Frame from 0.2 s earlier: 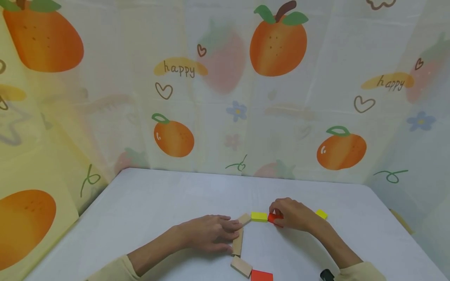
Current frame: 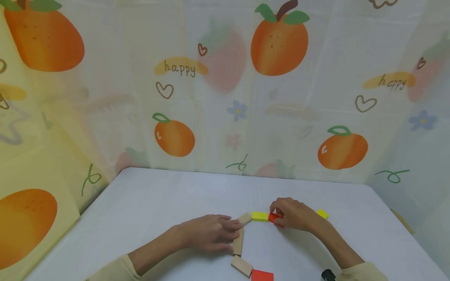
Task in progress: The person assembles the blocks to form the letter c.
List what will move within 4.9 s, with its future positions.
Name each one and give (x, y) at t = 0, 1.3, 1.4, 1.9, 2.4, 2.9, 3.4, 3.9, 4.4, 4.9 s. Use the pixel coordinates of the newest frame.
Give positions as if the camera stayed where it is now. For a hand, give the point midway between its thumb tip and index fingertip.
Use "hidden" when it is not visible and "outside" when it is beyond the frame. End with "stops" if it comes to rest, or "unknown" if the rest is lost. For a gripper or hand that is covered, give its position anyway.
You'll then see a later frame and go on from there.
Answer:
plain wooden block: hidden (323, 234) (323, 234) (323, 234) (323, 234) (321, 229) (318, 230) (317, 230) (315, 229) (307, 233)
right hand: (267, 219) (276, 216) (280, 215) (302, 217) (309, 225) (309, 229) (310, 229) (308, 229) (307, 229) (303, 236)

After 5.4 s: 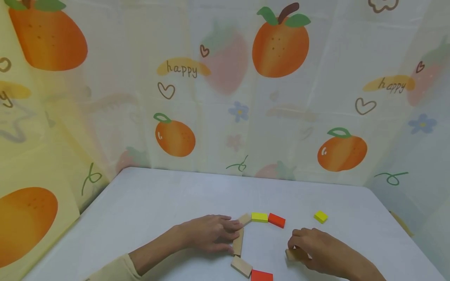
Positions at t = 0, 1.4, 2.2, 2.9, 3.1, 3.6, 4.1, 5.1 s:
plain wooden block: (295, 254) (282, 278) stops
right hand: (291, 259) outside outside (277, 279) (280, 271) (301, 231) (311, 220) (311, 222)

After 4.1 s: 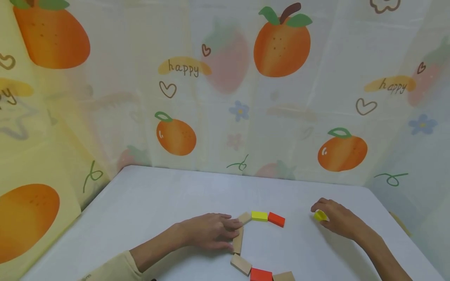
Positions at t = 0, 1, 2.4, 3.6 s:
small yellow block: (321, 215) (319, 219) (302, 246) (296, 267)
right hand: (311, 219) (310, 222) (293, 250) (289, 274)

